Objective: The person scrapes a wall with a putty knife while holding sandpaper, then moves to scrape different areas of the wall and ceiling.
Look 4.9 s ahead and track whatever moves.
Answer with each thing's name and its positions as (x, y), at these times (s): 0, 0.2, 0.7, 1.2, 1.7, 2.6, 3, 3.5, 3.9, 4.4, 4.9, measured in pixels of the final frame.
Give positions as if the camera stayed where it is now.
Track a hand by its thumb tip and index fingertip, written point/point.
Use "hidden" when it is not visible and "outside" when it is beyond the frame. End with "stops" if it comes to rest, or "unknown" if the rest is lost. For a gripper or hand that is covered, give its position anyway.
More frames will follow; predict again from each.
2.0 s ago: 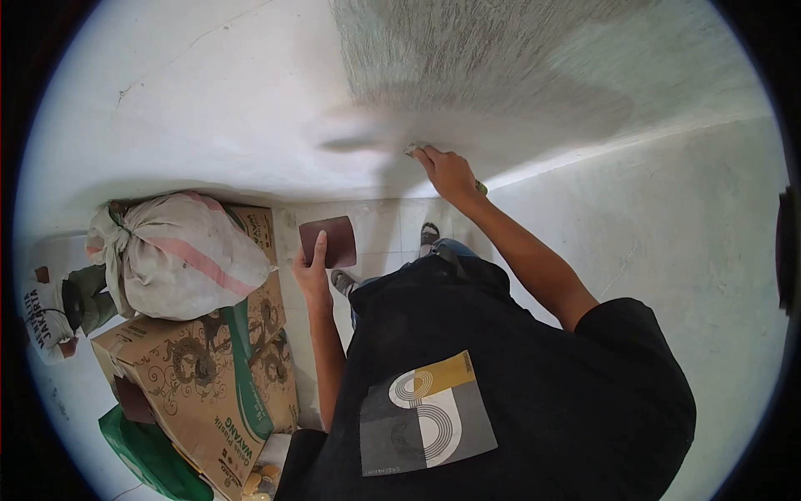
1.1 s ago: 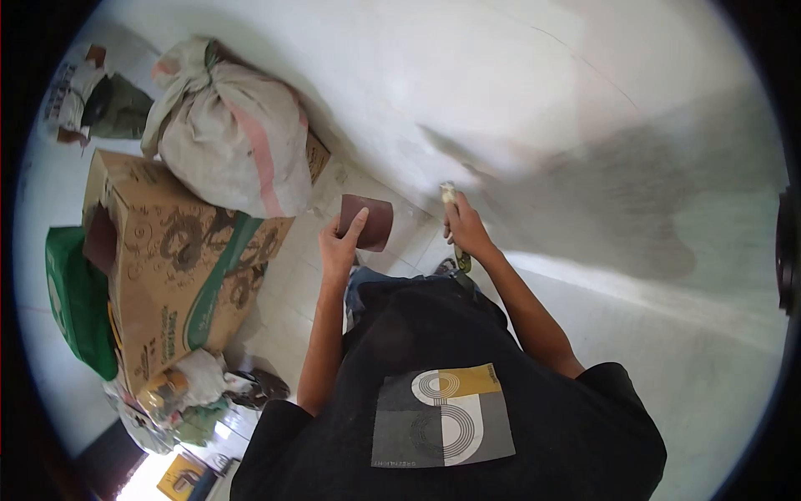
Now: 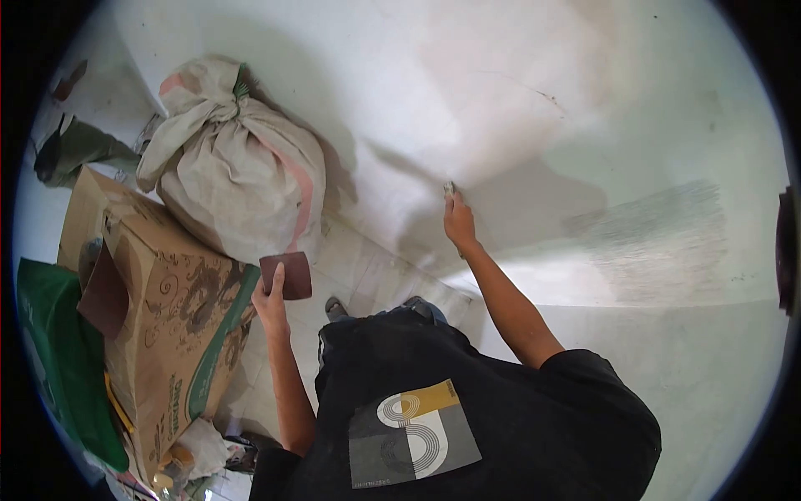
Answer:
scraper with camouflage handle: (453, 210) (449, 208) (458, 193) (497, 191) (671, 160) (689, 196) (689, 198) (684, 191) (588, 241) (533, 314) (567, 302)
dark red sandpaper sheet: (287, 276) (289, 278) (300, 269) (339, 265) (385, 244) (400, 245) (402, 246) (400, 258) (380, 256) (403, 269) (474, 277)
left hand: (279, 268)/(283, 271) (283, 268)/(284, 269) (295, 258)/(298, 260) (338, 252)/(335, 253) (385, 232)/(376, 231) (401, 232)/(398, 234) (404, 232)/(400, 233) (402, 245)/(398, 246) (382, 244)/(376, 244) (409, 259)/(402, 259) (482, 267)/(472, 264)
right hand: (449, 197)/(450, 198) (443, 185)/(443, 186) (457, 187)/(456, 187) (507, 149)/(487, 160) (701, 133)/(679, 122) (721, 163)/(705, 154) (717, 162)/(699, 157) (719, 160)/(702, 149) (607, 199)/(592, 202) (542, 281)/(536, 280) (576, 282)/(560, 284)

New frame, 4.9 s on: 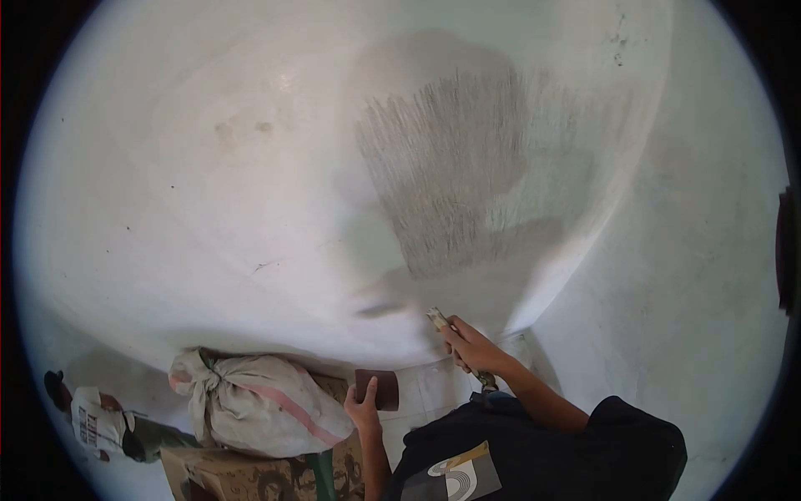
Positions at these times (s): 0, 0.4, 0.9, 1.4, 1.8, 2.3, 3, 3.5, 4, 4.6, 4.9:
scraper with camouflage handle: (461, 348) (491, 313) (485, 329) (350, 301) (255, 246) (237, 229) (278, 262) (295, 276) (236, 234) (245, 213) (284, 191)
dark red sandpaper sheet: (378, 390) (434, 361) (450, 352) (337, 323) (240, 260) (222, 234) (265, 265) (279, 277) (221, 242) (226, 219) (262, 198)
left hand: (372, 380)/(371, 381) (430, 352)/(409, 340) (444, 334)/(431, 321) (319, 283)/(326, 281) (235, 221)/(245, 223) (226, 205)/(233, 204) (268, 239)/(274, 243) (283, 252)/(291, 255) (220, 212)/(232, 213) (224, 187)/(237, 186) (263, 162)/(277, 165)
right hand: (445, 329)/(440, 339) (475, 301)/(471, 312) (470, 307)/(468, 320) (327, 270)/(328, 297) (241, 210)/(241, 238) (232, 193)/(226, 219) (276, 225)/(270, 252) (293, 242)/(290, 267) (228, 199)/(227, 227) (233, 178)/(228, 202) (274, 155)/(267, 179)

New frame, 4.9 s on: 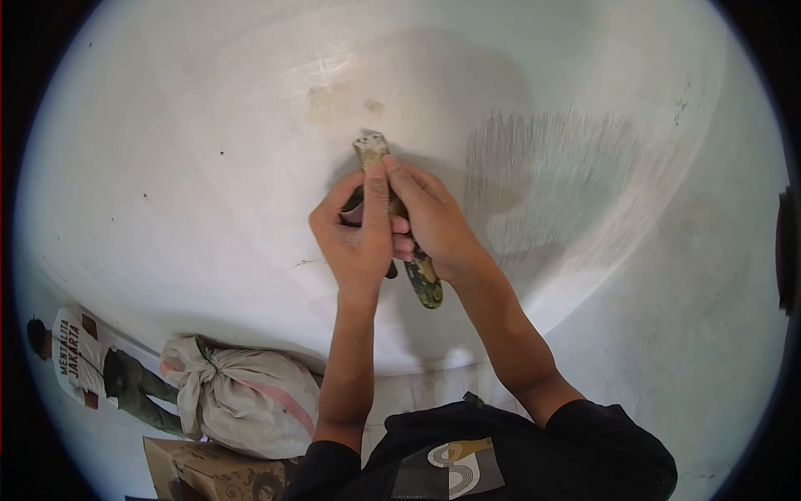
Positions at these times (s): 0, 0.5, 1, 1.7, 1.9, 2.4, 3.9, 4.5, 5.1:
scraper with camouflage handle: (398, 219) (489, 209) (496, 222) (461, 275) (462, 272) (462, 272) (496, 371) (495, 374) (461, 355)
dark red sandpaper sheet: (360, 220) (453, 206) (464, 228) (440, 278) (442, 277) (440, 278) (469, 377) (467, 386) (433, 362)
left hand: (376, 167)/(391, 175) (478, 160)/(482, 164) (484, 188)/(485, 190) (450, 247)/(454, 256) (451, 245)/(455, 253) (448, 249)/(454, 258) (486, 341)/(489, 343) (488, 354)/(492, 356) (448, 329)/(452, 331)
right hand: (391, 159)/(372, 193) (486, 149)/(464, 177) (493, 177)/(472, 203) (459, 243)/(445, 262) (459, 244)/(447, 261) (459, 242)/(447, 264) (500, 336)/(481, 345) (498, 355)/(480, 361) (465, 321)/(446, 336)

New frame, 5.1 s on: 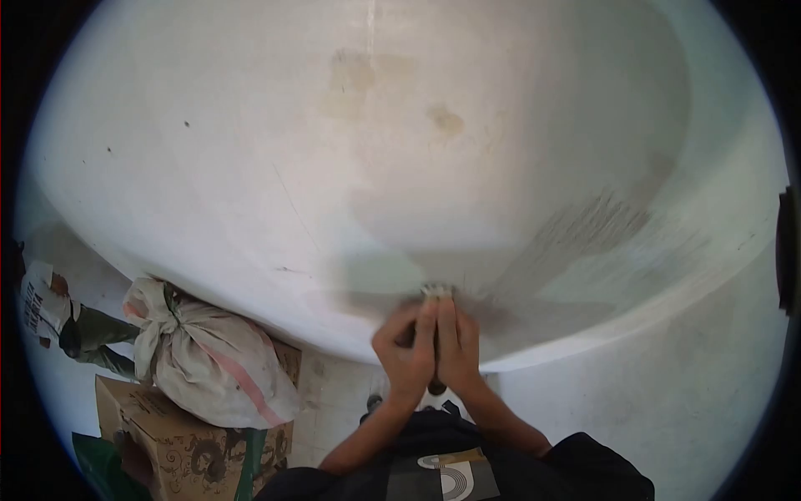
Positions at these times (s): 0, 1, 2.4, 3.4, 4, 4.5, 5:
scraper with camouflage handle: (437, 336) (363, 288) (339, 284) (332, 271) (335, 284) (350, 281) (347, 278)
dark red sandpaper sheet: (407, 338) (340, 286) (316, 282) (304, 274) (312, 279) (323, 276) (319, 274)
left hand: (428, 305)/(431, 309) (348, 251)/(357, 267) (331, 252)/(339, 259) (317, 240)/(327, 257) (331, 255)/(336, 263) (346, 249)/(348, 259) (341, 245)/(347, 253)
right hand: (447, 300)/(424, 314) (361, 243)/(351, 263) (342, 250)/(336, 264) (337, 249)/(332, 267) (345, 251)/(333, 270) (353, 241)/(339, 261) (355, 239)/(340, 258)

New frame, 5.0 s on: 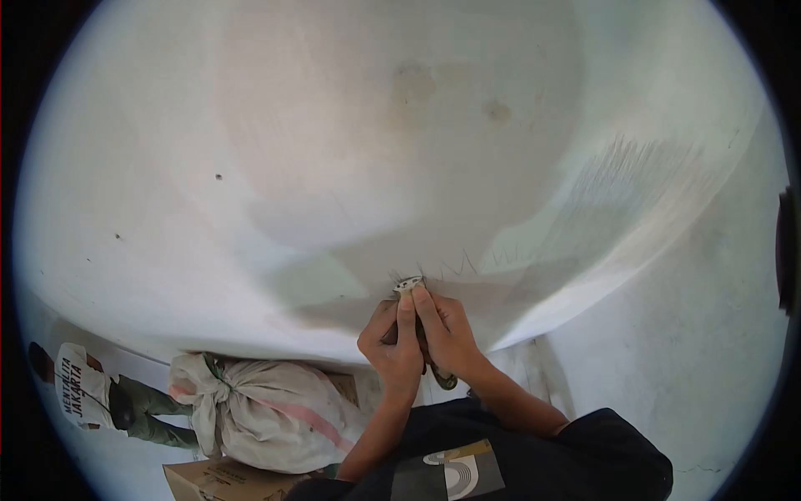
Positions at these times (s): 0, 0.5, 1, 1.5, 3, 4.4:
scraper with camouflage handle: (422, 331) (417, 328) (407, 322) (432, 309) (431, 288) (453, 252)
dark red sandpaper sheet: (390, 336) (384, 335) (372, 332) (400, 314) (399, 298) (421, 261)
left hand: (406, 299)/(412, 302) (396, 286)/(406, 288) (389, 303)/(398, 306) (410, 278)/(418, 284) (417, 268)/(422, 272) (436, 229)/(448, 242)
right hand: (420, 289)/(404, 309) (418, 280)/(405, 301) (401, 285)/(387, 306) (429, 273)/(419, 296) (428, 252)/(415, 280) (447, 212)/(443, 245)

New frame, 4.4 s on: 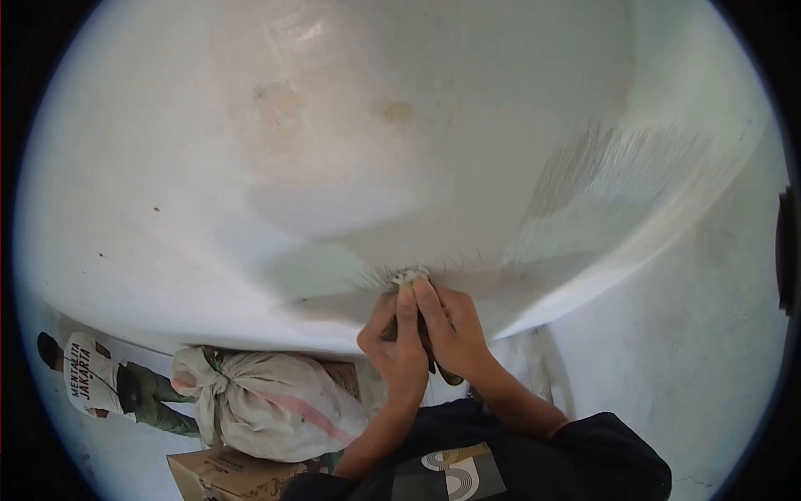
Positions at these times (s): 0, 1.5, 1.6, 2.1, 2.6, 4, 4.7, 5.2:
scraper with camouflage handle: (424, 326) (473, 403) (471, 418) (485, 431) (495, 421) (509, 417) outside outside
dark red sandpaper sheet: (390, 331) (439, 403) (435, 423) (450, 432) (466, 424) (478, 421) outside outside
left hand: (409, 301)/(424, 307) (461, 366)/(466, 367) (463, 392)/(472, 394) (474, 405)/(481, 407) (490, 391)/(495, 387) (502, 389)/(504, 382) outside/(363, 492) outside
right hand: (421, 288)/(416, 313) (478, 368)/(458, 374) (483, 391)/(462, 394) (495, 404)/(476, 413) (503, 376)/(484, 387) (516, 378)/(496, 382) (367, 494)/outside outside

